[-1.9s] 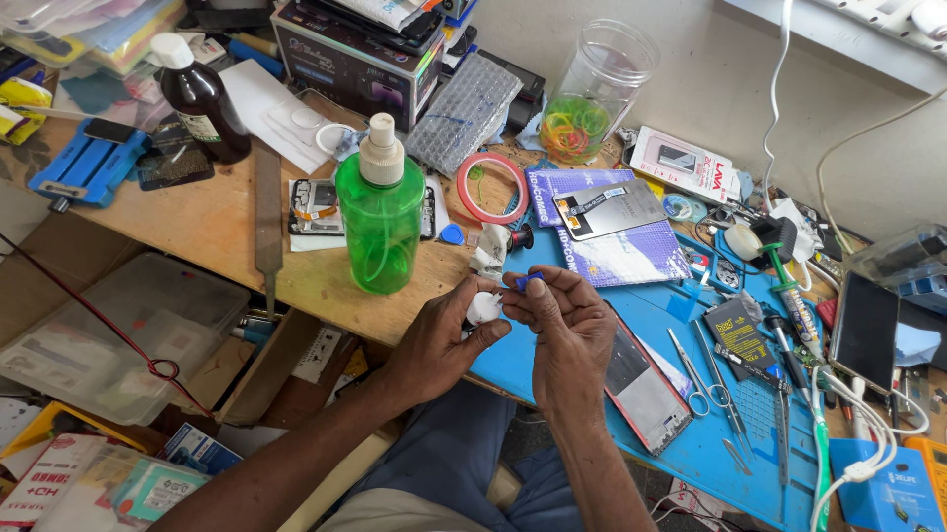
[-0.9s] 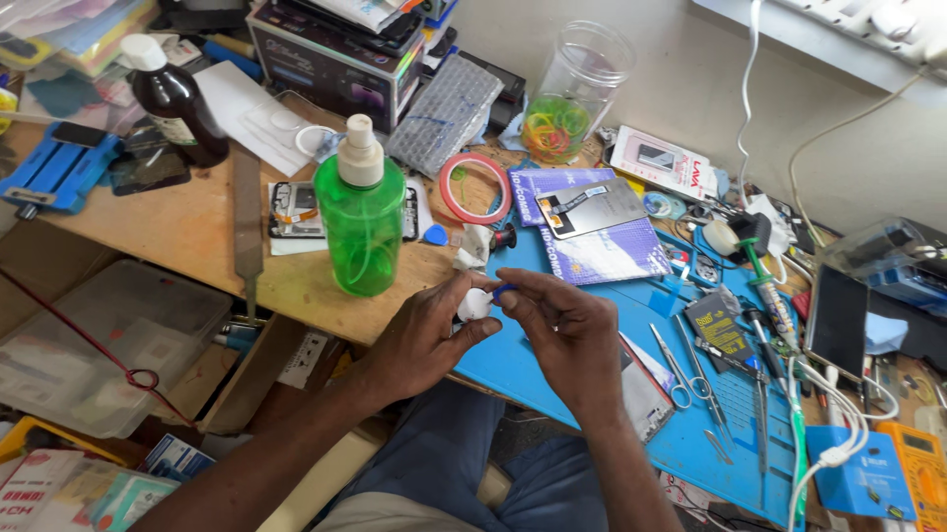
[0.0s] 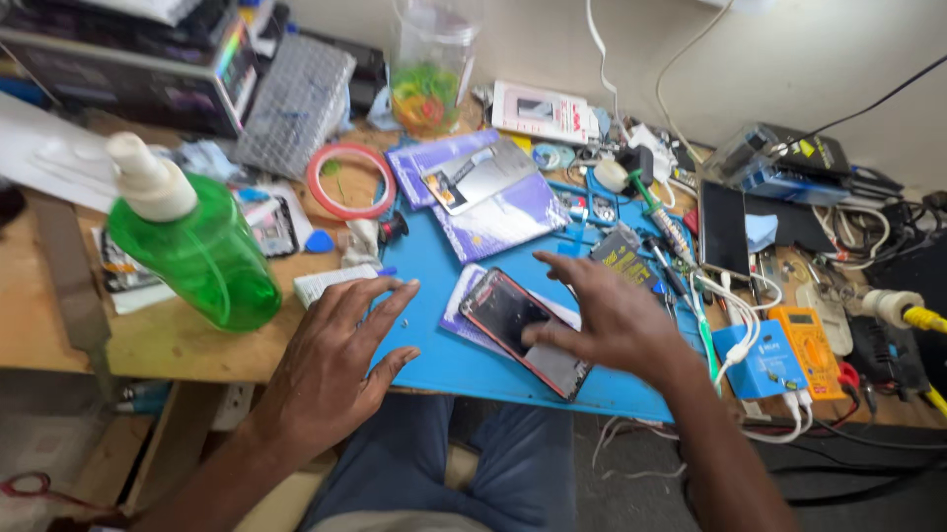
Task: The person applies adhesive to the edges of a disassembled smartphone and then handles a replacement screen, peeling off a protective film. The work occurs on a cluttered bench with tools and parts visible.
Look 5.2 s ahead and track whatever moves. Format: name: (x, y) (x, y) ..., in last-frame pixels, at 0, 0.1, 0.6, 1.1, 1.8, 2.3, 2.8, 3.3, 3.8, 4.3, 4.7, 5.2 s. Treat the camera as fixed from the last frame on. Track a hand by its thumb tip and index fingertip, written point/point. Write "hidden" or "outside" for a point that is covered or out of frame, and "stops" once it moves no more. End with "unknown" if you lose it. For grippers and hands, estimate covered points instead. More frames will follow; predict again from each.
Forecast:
red-edged phone frame: (524, 330) (525, 324) (569, 318) (652, 266) stops
purple padded sleeve: (463, 306) (468, 308) (498, 307) (617, 249) (609, 245) stops
replacement phone screen: (478, 174) (478, 174) (478, 174) (478, 174) (499, 167) (537, 262) (499, 316) stops
purple padded sleeve: (500, 214) (500, 214) (500, 214) (500, 214) (491, 251) (485, 356) stops
bubble-wrapped packet: (296, 106) (296, 106) (296, 106) (296, 106) (296, 106) (296, 106) (296, 106) (296, 106) (292, 72) (281, 98) stops
silver tape roll: hidden hidden hidden hidden hidden hidden hidden hidden hidden (387, 100) (429, 123) (428, 154)
light blue cloth: hidden hidden hidden hidden hidden hidden hidden hidden (344, 83) (407, 133) (443, 147) (472, 156)
left hand: (408, 355)/(412, 284) (429, 356)/(433, 284) (451, 348)/(448, 279) (443, 356)/(442, 279) (482, 201)/(472, 157) (465, 278)/(519, 207) (483, 402)/(516, 356) (388, 415)/(403, 372) (406, 422)/(422, 381) (389, 243)/(381, 179) (399, 136)/(396, 117) (408, 184)/(413, 147)
right hand: (530, 340)/(543, 257) (524, 395)/(542, 278) (550, 373)/(545, 266) (636, 302)/(688, 223) (524, 280)/(507, 254) (606, 338)/(620, 288) (436, 138)/(438, 131) (360, 73)/(365, 75) (330, 83)/(351, 41) (421, 77)/(411, 52) (481, 121)/(479, 109) (454, 160)/(451, 143)

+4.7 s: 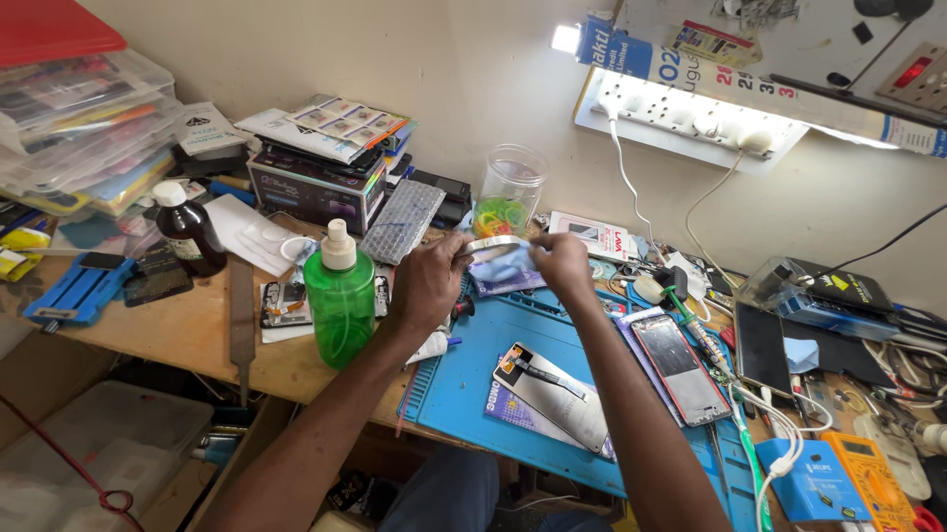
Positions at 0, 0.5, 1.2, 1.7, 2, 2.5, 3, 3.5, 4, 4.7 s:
silver tape roll: (491, 248) (490, 268) (488, 272) (495, 285) (494, 312) (498, 330) (498, 340) (496, 353) (501, 360) (523, 333)
light blue cloth: (500, 266) (524, 268) stops
left hand: (470, 256)/(469, 243) (474, 288)/(480, 263) (479, 298)/(490, 272) (483, 304)/(493, 276) (494, 308)/(495, 285) (507, 322)/(505, 300) (508, 327)/(507, 304) (509, 338)/(506, 314) (510, 343)/(507, 316) (507, 346)/(510, 330)
right hand: (530, 249)/(529, 241) (509, 273)/(507, 261) (515, 285)/(513, 274) (519, 286)/(516, 277) (513, 309)/(515, 291) (515, 328)/(515, 304) (514, 335)/(517, 317) (520, 346)/(520, 324) (529, 352)/(532, 333) (551, 361)/(563, 331)

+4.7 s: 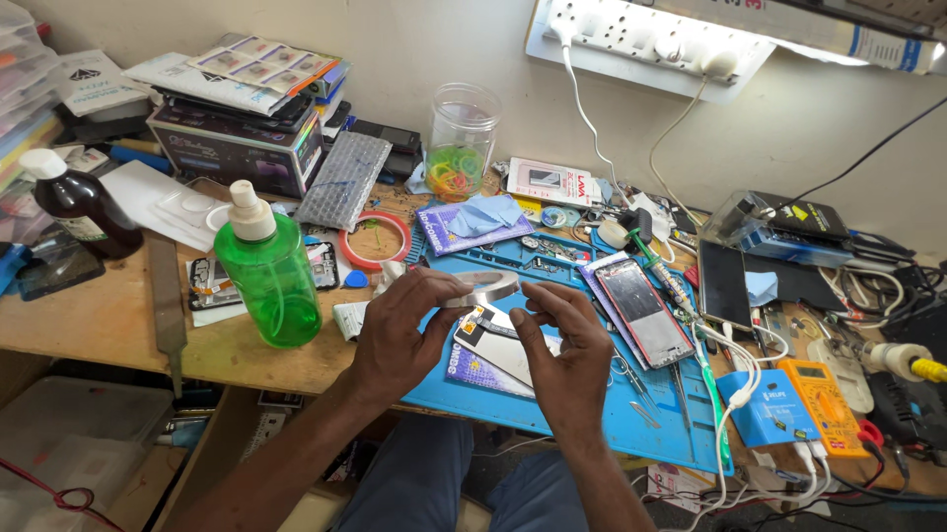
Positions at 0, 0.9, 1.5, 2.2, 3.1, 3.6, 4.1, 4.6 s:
silver tape roll: (479, 288) (474, 293) (430, 274) (401, 275) (432, 295) (439, 306) (435, 328) (422, 323)
strip of silver tape: hidden (498, 289) (436, 240) hidden (427, 241) (446, 264) (457, 280) (443, 274)
left hand: (463, 304)/(464, 287) (474, 295)/(475, 282) (420, 258)/(424, 253) (371, 253)/(376, 247) (425, 282)/(430, 250) (441, 294)/(445, 257) (444, 334)/(452, 297) (423, 324)/(430, 300)
right hand: (512, 315)/(524, 282) (514, 289)/(520, 271) (621, 366)/(623, 349) (667, 385)/(670, 369) (660, 416)/(652, 392) (611, 370)/(595, 341) (520, 320)/(516, 296) (427, 342)/(440, 298)

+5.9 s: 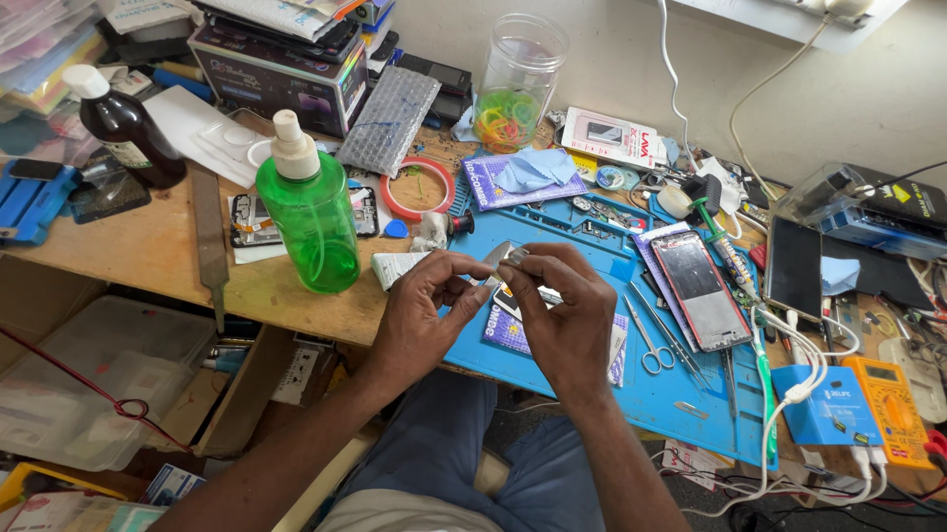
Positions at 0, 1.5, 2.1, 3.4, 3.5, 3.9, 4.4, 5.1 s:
silver tape roll: (490, 275) (489, 299) (478, 277) (487, 286) (490, 285) (499, 284) (504, 284) (504, 292)
small steel scissors: (650, 341) (650, 341) (670, 351) (545, 309) (545, 308) (547, 310) (570, 314) (661, 343)
strip of silver tape: (511, 257) (511, 251) (512, 226) (531, 242) (535, 242) (541, 250) (542, 235) (538, 228)
left hand: (488, 293)/(491, 274) (493, 277)/(499, 261) (492, 264)/(501, 244) (501, 284)/(530, 247) (501, 286)/(532, 250) (507, 292)/(537, 258) (505, 301)/(536, 247) (476, 286)/(511, 264)
right hand: (504, 272)/(514, 263) (684, 377)/(666, 351) (672, 385)/(670, 338) (543, 345)/(540, 303) (544, 346)/(539, 304) (544, 350)/(542, 302) (595, 347)/(579, 304) (666, 369)/(668, 344)

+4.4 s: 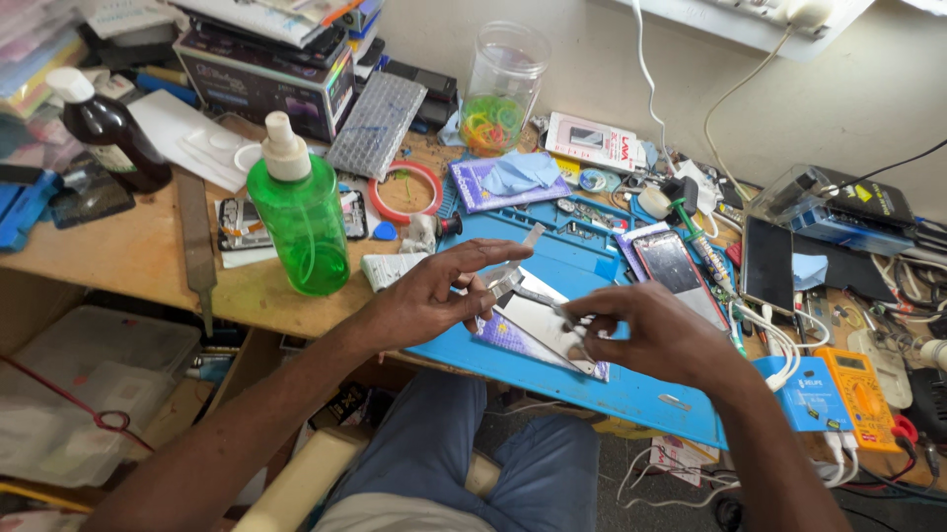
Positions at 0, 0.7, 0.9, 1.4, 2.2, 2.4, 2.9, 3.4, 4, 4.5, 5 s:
silver tape roll: (494, 288) (492, 296) (502, 306) (524, 332) (517, 338) (516, 339) (516, 339) (516, 341) (435, 202) (455, 214) (455, 214)
small steel scissors: (558, 316) (643, 343) (645, 350) (655, 356) stops
strip of silver tape: (530, 241) (527, 234) (539, 246) (563, 297) (554, 298) (554, 302) (555, 303) (554, 307) (584, 253) (560, 269) (553, 281)
left hand: (496, 305)/(524, 253) (467, 291)/(500, 269) (470, 300)/(511, 283) (477, 321)/(533, 307) (470, 325)/(526, 309) (472, 324)/(525, 308) (477, 323)/(526, 310) (481, 323)/(528, 309) (467, 233)/(484, 224) (553, 279)/(551, 268) (546, 286)/(547, 282)
right hand: (582, 349)/(567, 307) (651, 369)/(653, 345) (661, 364)/(652, 352) (604, 295)/(576, 287) (585, 303)/(561, 298) (586, 304)/(560, 299) (587, 305)/(561, 303) (580, 305)/(562, 311) (614, 257)/(604, 262) (566, 282)/(576, 275) (558, 288)/(568, 279)

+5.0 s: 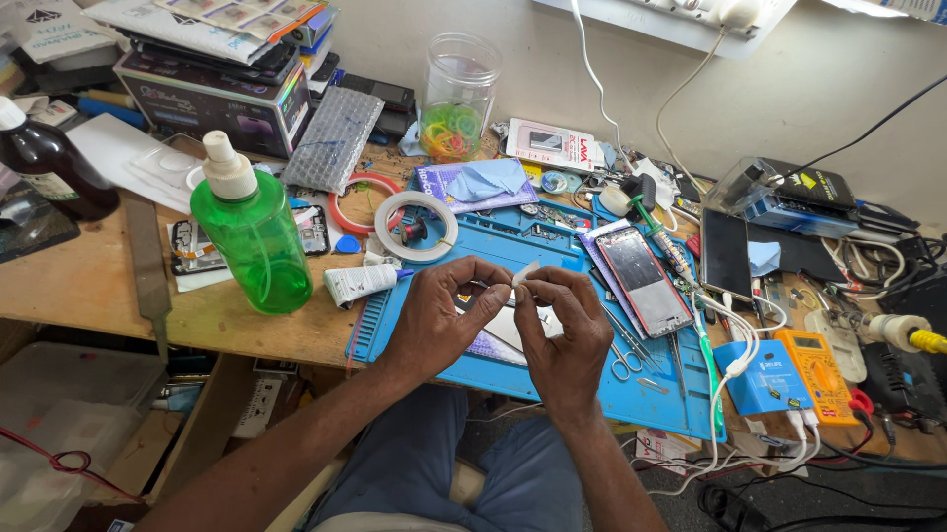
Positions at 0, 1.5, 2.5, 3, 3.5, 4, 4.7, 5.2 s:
strip of silver tape: (513, 285) (439, 275) (448, 309) (445, 317) (450, 320) (449, 321) (456, 322) (464, 314)
left hand: (506, 291)/(509, 286) (424, 271)/(436, 274) (421, 305)/(435, 312) (426, 310)/(432, 319) (431, 317)/(432, 319) (432, 317)/(432, 315) (433, 316)/(431, 313) (440, 307)/(430, 303)
right hand: (518, 292)/(527, 283) (604, 403)/(615, 350) (488, 287)/(467, 283) (479, 308)/(471, 312) (478, 312)/(460, 322) (481, 318)/(467, 314) (480, 325)/(470, 333) (492, 319)/(493, 312)

